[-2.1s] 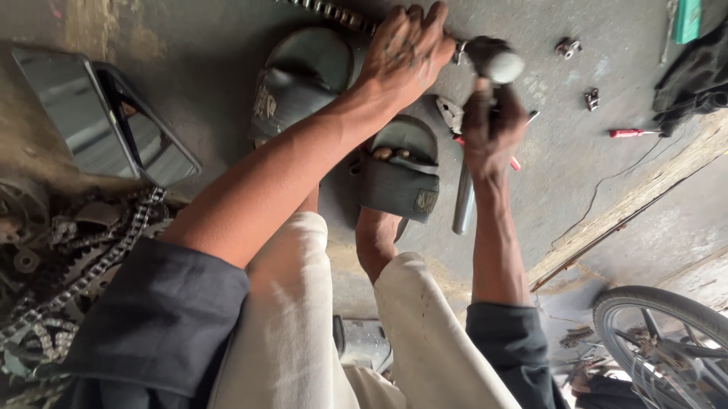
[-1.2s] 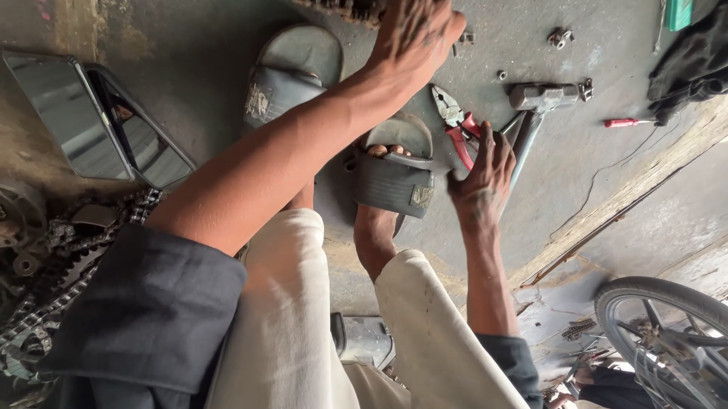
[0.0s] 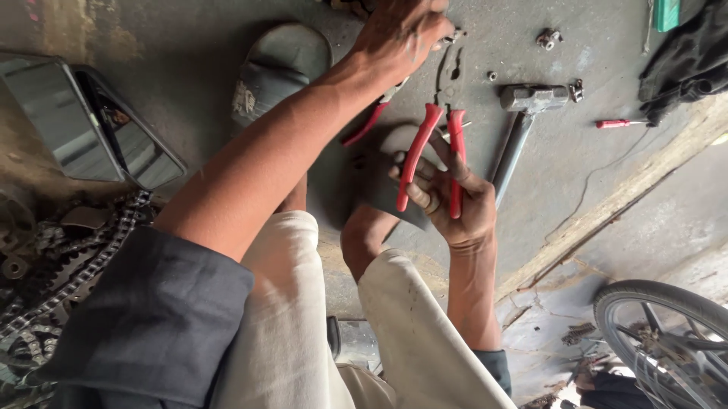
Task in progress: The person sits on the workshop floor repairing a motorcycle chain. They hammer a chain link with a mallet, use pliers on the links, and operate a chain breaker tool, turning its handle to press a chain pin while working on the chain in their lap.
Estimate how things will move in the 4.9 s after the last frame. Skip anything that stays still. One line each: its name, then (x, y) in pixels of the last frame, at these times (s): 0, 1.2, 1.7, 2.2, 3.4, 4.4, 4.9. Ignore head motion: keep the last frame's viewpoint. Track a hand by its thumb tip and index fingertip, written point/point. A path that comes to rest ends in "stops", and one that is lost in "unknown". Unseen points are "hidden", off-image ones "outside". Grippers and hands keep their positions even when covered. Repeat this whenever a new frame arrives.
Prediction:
red-handled combination pliers: (441, 127) (432, 126) (422, 122) (452, 118) (487, 95) (525, 94) (576, 94)
rusty motorcycle chain: (353, 6) hidden hidden hidden outside outside outside
right hand: (464, 157)/(424, 132) (436, 147)/(395, 127) (405, 149)/(393, 147) (442, 162)/(419, 146) (473, 142)/(504, 114) (491, 61)/(500, 45) (479, 110)/(483, 98)

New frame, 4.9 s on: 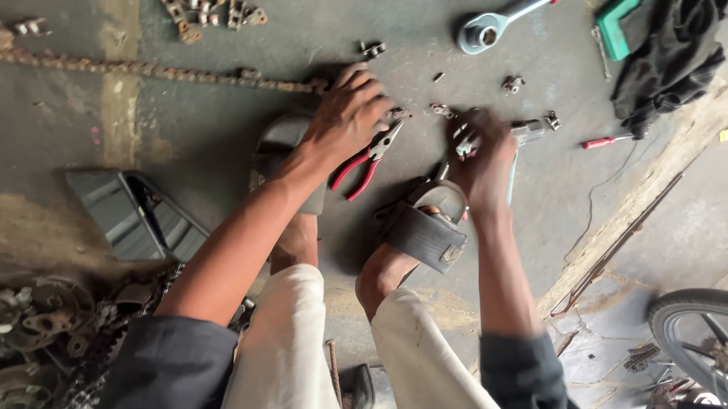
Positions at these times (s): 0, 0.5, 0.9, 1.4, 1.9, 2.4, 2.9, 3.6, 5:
rusty motorcycle chain: (245, 80) (221, 84) (201, 80) (195, 84) (198, 81) (192, 87) (216, 84) stops
ratchet wrench with socket: (500, 22) (500, 22) (500, 22) (500, 22) (500, 22) (520, 5) (575, 47) stops
small chain link cluster: (513, 84) (513, 84) (513, 84) (513, 84) (513, 84) (513, 84) (513, 84) (513, 84) (519, 100)
short chain link segment: (441, 110) (441, 110) (441, 110) (441, 110) (441, 110) (441, 110) (441, 110) hidden (399, 117)
left hand: (380, 112)/(388, 101) (373, 114)/(380, 97) (367, 98)/(375, 97) (385, 83)/(388, 70) (389, 75)/(382, 54) (352, 45)/(365, 39) unknown
right hand: (451, 146)/(452, 137) (478, 237)/(475, 221) (493, 132)/(495, 112) (456, 90)/(453, 77) (433, 85)/(432, 74) (480, 52)/(471, 44) (442, 128)/(445, 91) (451, 102)/(457, 97) (505, 98)/(519, 80)

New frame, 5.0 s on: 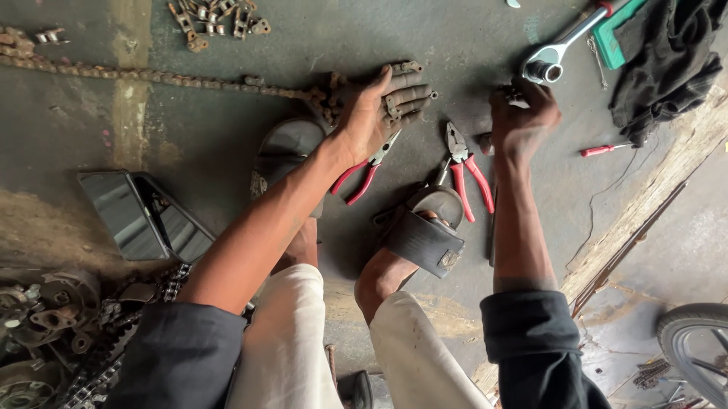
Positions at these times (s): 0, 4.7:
rusty motorcycle chain: (222, 85) (202, 60)
left hand: (387, 66)/(421, 75) (369, 42)/(369, 19)

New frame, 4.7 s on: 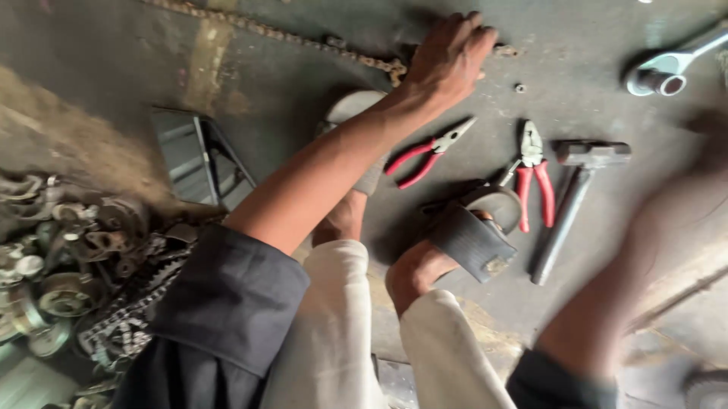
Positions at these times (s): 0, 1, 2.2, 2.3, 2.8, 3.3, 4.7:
steel hammer: (578, 187) (578, 187) (578, 187) (578, 187) (578, 187) (578, 187) (578, 164)
rusty motorcycle chain: (307, 43) (339, 23) (368, 27) (366, 26) (365, 42) stops
chain breaker pin with T-handle: (506, 175) (506, 175) (506, 175) (506, 175) (505, 150) (500, 153) (425, 159)
left hand: (478, 62)/(487, 38) (499, 53)/(511, 44) (482, 60)/(510, 39) (476, 63)/(514, 36) (438, 159)/(445, 110) (432, 162)/(431, 129) (429, 136)/(439, 130)

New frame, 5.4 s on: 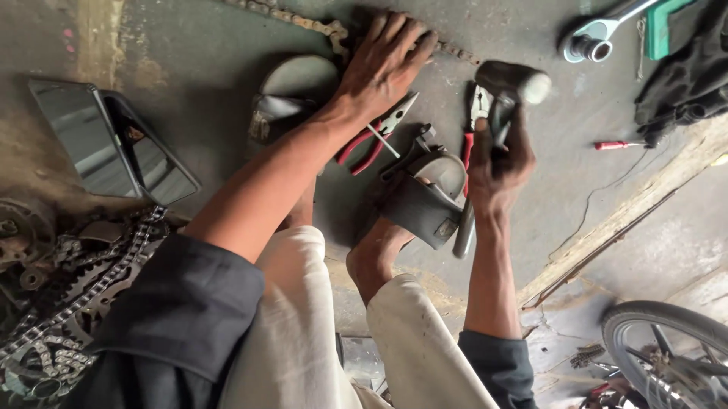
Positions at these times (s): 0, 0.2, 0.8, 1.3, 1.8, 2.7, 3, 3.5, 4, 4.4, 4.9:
steel hammer: (499, 116) (483, 100) (477, 100) (482, 98) (490, 104) (501, 96) (494, 107) (487, 103) (483, 102) (551, 115) (497, 111)
rusty motorcycle chain: (324, 28) (321, 27) (326, 29) (330, 31) (323, 36) (330, 34) (335, 32) stops
left hand: (423, 59)/(430, 31) (413, 56)/(426, 34) (422, 61)/(430, 45) (425, 63)/(431, 46) stops
right hand: (486, 122)/(515, 97) (468, 106)/(507, 80) (464, 103)/(501, 76) (474, 104)/(508, 76) (478, 109)/(498, 87) (491, 112)/(502, 107) (488, 123)/(503, 102) (477, 112)/(505, 87) (473, 106)/(494, 82) (507, 127)/(509, 122) (482, 119)/(509, 95)

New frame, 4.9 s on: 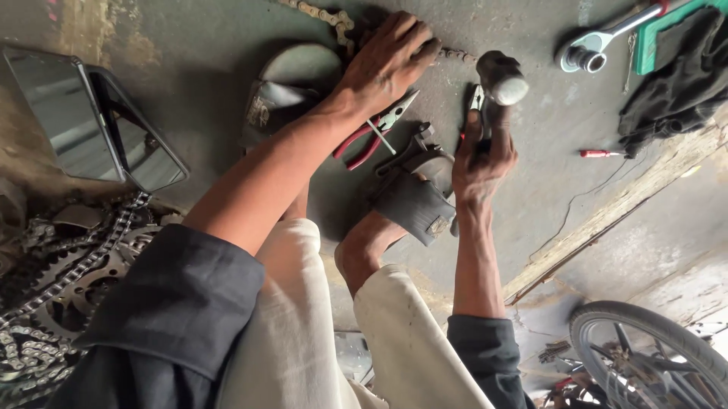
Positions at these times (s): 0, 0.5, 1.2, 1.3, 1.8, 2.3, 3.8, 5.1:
steel hammer: (496, 108) (486, 97) (529, 114) (526, 115) (519, 118) (519, 118) (519, 118) (622, 149)
rusty motorcycle chain: (337, 19) (337, 22) (336, 27) (335, 25) (355, 31) (355, 31) (359, 23) (357, 19)
chain breaker pin with T-handle: (380, 135) (380, 138) (380, 139) (379, 138) (393, 116) (441, 105) (491, 53) (495, 49)
left hand: (427, 63)/(434, 43) (427, 64)/(433, 48) (426, 70)/(430, 51) (424, 66)/(431, 47) (397, 101)/(386, 83) (441, 86)/(417, 73) (460, 58)/(471, 46) (478, 58)/(478, 39)
right hand: (477, 117)/(504, 94) (475, 104)/(489, 88) (508, 117)/(539, 99) (513, 123)/(547, 105) (449, 138)/(456, 116) (457, 117)/(464, 108) (494, 46)/(497, 33) (580, 166)/(602, 146)

